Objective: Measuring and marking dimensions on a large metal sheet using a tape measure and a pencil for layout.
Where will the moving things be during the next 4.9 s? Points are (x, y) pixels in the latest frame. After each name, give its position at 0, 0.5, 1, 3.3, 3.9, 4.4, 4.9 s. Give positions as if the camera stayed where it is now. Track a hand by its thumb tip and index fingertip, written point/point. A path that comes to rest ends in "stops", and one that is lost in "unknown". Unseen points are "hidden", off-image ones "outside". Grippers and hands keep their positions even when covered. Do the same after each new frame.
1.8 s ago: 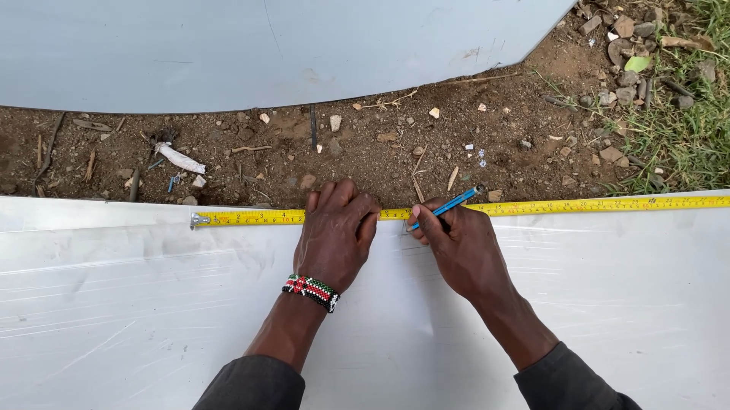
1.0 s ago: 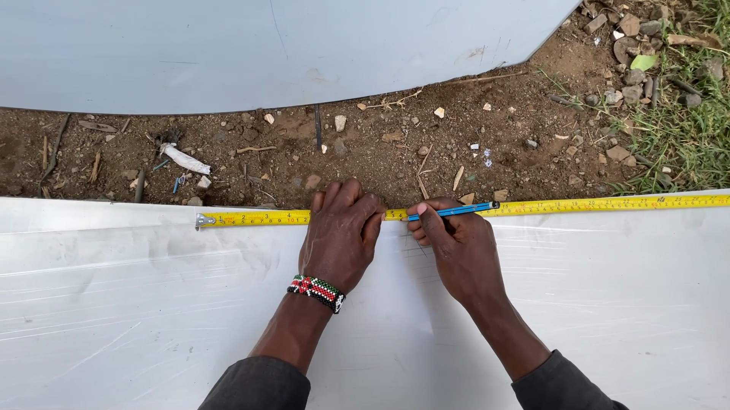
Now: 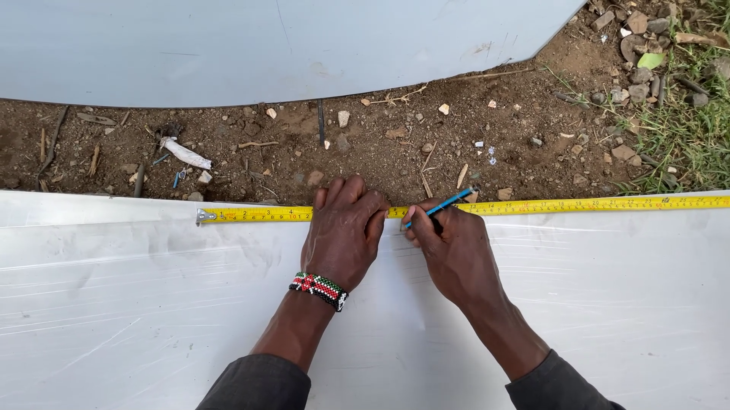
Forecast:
yellow tape measure: (398, 212) (399, 213) (420, 209) hidden (721, 276) (660, 231) (628, 212)
blue pencil: (439, 208) (450, 207) (441, 280) hidden outside outside (585, 336)
left hand: (386, 211)/(382, 215) (383, 211)/(382, 215) (380, 209)/(385, 214) (675, 364)/(666, 338) unknown
right hand: (412, 218)/(405, 232) (422, 202)/(409, 213) (427, 304)/(461, 338) unknown

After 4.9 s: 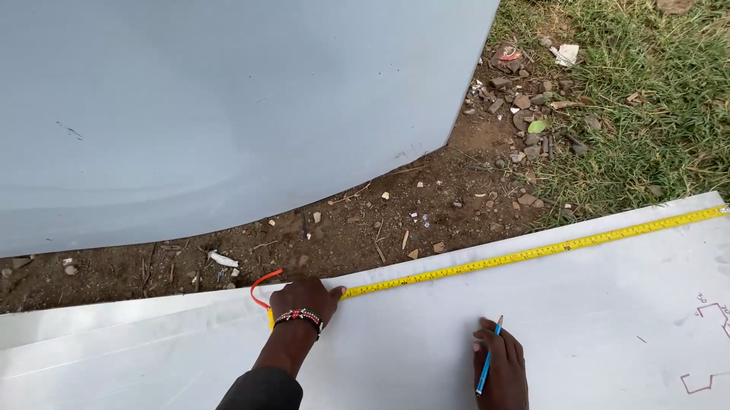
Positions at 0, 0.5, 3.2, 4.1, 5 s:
yellow tape measure: (502, 260) (493, 260) outside outside outside
blue pencil: (489, 355) (485, 363) outside outside outside
left hand: (341, 287)/(317, 301) (341, 284)/(315, 296) outside outside outside
right hand: (477, 346)/(476, 336) (478, 351)/(472, 351) outside outside outside

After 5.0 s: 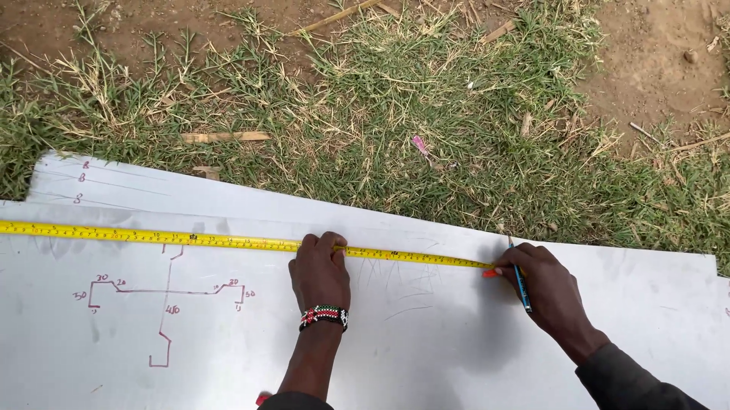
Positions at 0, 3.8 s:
yellow tape measure: (268, 245) outside
blue pencil: (519, 276) outside
left hand: (339, 253)/(344, 245) outside
right hand: (501, 271)/(499, 271) outside

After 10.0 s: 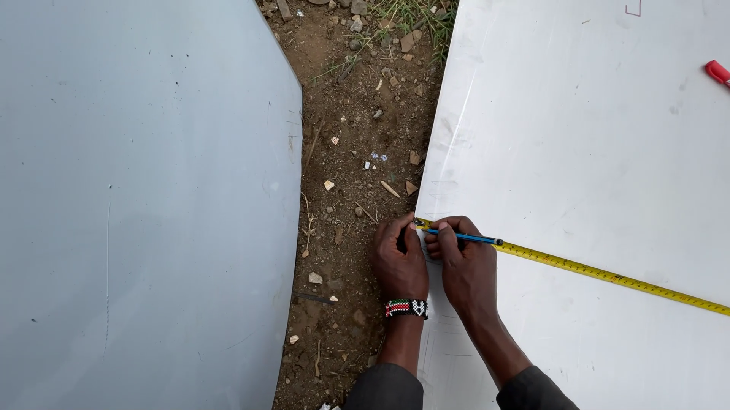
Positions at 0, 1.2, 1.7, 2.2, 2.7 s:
yellow tape measure: (570, 265) (580, 266) (593, 267) (606, 263) (586, 260)
blue pencil: (462, 237) (449, 223) (506, 245) (499, 257) (505, 263)
right hand: (443, 225)/(431, 231) (435, 236)/(444, 263) (495, 230)/(487, 218) (487, 239)/(483, 229) (495, 243)/(484, 231)

